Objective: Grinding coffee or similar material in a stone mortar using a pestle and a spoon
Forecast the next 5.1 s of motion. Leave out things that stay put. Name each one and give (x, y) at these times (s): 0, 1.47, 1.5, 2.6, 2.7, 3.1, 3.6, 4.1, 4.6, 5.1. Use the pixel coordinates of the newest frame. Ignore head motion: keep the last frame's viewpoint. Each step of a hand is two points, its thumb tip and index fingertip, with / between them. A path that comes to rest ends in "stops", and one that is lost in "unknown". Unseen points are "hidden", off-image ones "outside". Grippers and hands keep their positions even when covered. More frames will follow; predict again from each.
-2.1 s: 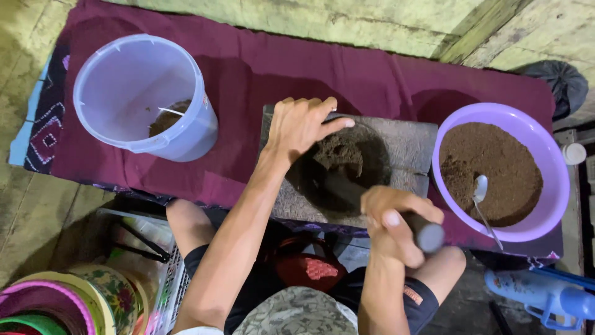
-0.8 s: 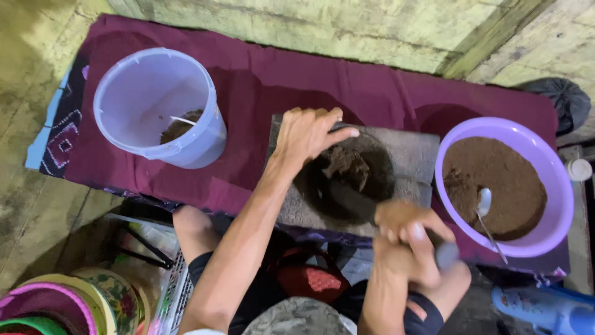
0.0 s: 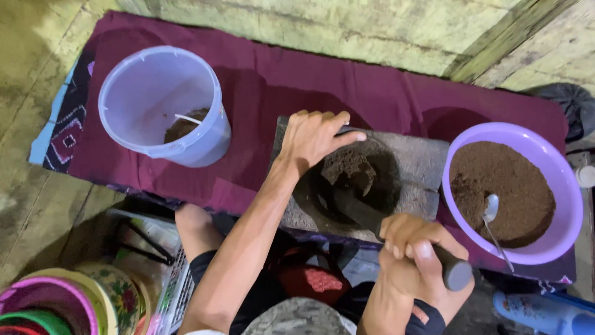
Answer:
dark pestle: (390, 233) (389, 227) (394, 235) (406, 219) (422, 228) (419, 214) (406, 196) (403, 176) (419, 161) (397, 161)
left hand: (364, 135)/(335, 128) (365, 134)/(334, 128) (365, 134)/(335, 128) (359, 137)/(339, 127) (361, 136)/(337, 128) (361, 137)/(340, 126) (362, 134)/(342, 124) (361, 133)/(344, 121) (365, 129)/(338, 124) (363, 130)/(345, 121)
right hand: (412, 246)/(407, 255) (412, 239)/(403, 256) (417, 245)/(409, 260) (453, 233)/(434, 245) (466, 238)/(446, 252) (447, 223)/(441, 235) (445, 187)/(432, 206) (433, 149)/(423, 178) (451, 140)/(445, 162) (428, 131)/(420, 157)

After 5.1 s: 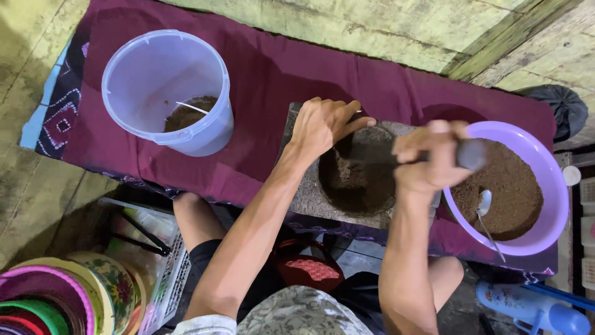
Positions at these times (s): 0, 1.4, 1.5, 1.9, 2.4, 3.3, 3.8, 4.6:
dark pestle: (407, 154) (397, 160) (405, 155) (394, 163) (404, 167) (406, 200) (413, 210) (420, 206)
right hand: (439, 125)/(429, 150) (420, 130)/(414, 155) (430, 130)/(422, 156) (415, 137)/(410, 162) (419, 151)/(415, 175) (418, 190)/(416, 207) (419, 207)/(416, 224) (431, 196)/(429, 217)

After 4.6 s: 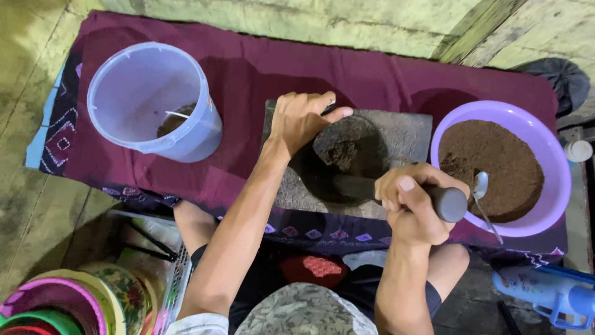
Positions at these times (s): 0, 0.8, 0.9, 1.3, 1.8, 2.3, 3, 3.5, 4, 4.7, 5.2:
dark pestle: (386, 192) (388, 187) (375, 184) (385, 190) (390, 175) (388, 162) (383, 154) (375, 154) (386, 145) (381, 123) (386, 121)
left hand: (347, 115)/(325, 109) (348, 117)/(325, 111) (348, 116)/(324, 112) (345, 122)/(324, 112) (346, 121)/(323, 111) (346, 120)/(328, 108) (346, 117)/(327, 108) (348, 116)/(328, 106) (344, 108)/(326, 111) (337, 98)/(328, 103) (328, 90)/(325, 99)
right hand: (394, 181)/(397, 202) (397, 177)/(400, 200) (384, 177)/(386, 197) (403, 174)/(398, 199) (411, 155)/(407, 177) (415, 133)/(412, 159) (417, 127)/(411, 153) (400, 124)/(395, 150) (416, 118)/(410, 144) (406, 73)/(408, 97) (412, 77)/(413, 97)

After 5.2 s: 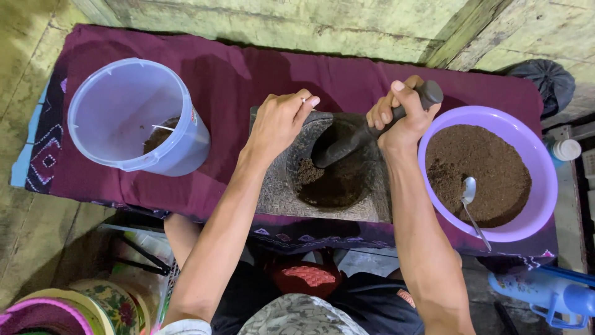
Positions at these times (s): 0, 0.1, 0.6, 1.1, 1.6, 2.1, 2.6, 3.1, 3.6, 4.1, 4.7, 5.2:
small white plastic spoon: (304, 100) (305, 102) (339, 155) (348, 174) (351, 173) (349, 167) (329, 168) (326, 167) (319, 169) (356, 164) (358, 160) (344, 161)
left hand: (313, 100)/(310, 107) (309, 96)/(310, 104) (329, 146)/(338, 149) (346, 168)/(349, 169) (352, 167)/(354, 165) (348, 153)/(351, 156) (329, 157)/(333, 158) (328, 158)/(335, 160) (321, 160)/(330, 161) (360, 160)/(358, 159) (359, 156)/(362, 155) (341, 162)/(348, 163)

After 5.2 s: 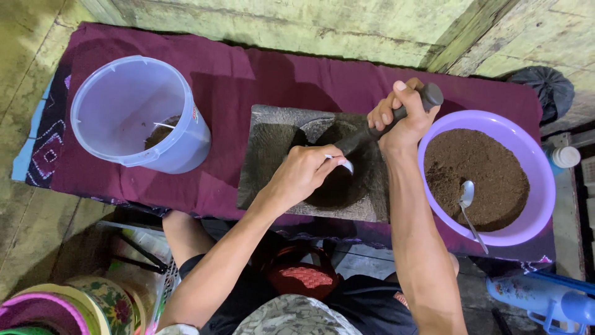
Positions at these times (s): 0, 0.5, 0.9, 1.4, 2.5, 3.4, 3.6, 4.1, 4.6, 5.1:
small white plastic spoon: (342, 162) (343, 167) (338, 171) (332, 175) (337, 174) (312, 161) (309, 175) (320, 156) (307, 158) (311, 143)
left hand: (339, 162)/(346, 164) (346, 167)/(351, 172) (338, 170)/(337, 178) (335, 172)/(332, 177) (339, 176)/(338, 180) (308, 155)/(315, 156) (308, 171)/(311, 174) (318, 155)/(324, 158) (307, 149)/(310, 154) (310, 140)/(315, 145)

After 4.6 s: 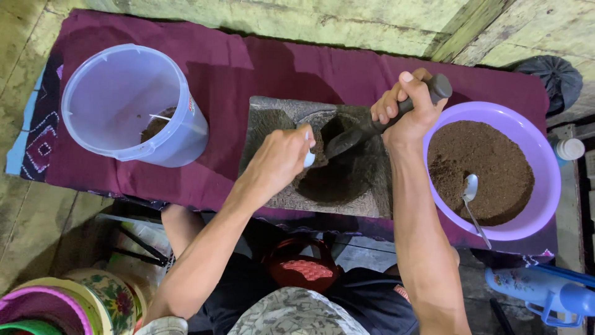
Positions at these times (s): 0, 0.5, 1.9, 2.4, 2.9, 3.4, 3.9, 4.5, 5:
small white plastic spoon: (308, 152) (313, 136) (317, 161) (318, 141) (325, 127) (316, 125) (309, 126) (328, 124) (329, 123)
left hand: (308, 142)/(311, 147) (312, 134)/(317, 138) (317, 155)/(319, 158) (317, 132)/(319, 142) (327, 124)/(329, 126) (318, 120)/(318, 116) (309, 116)/(314, 117) (331, 114)/(336, 115) (328, 121)/(339, 123)
right hand: (404, 77)/(407, 98) (405, 77)/(406, 100) (403, 79)/(406, 101) (403, 79)/(405, 101) (404, 80)/(405, 102) (404, 80)/(406, 102) (405, 80)/(406, 101) (400, 92)/(402, 111) (401, 93)/(402, 108)

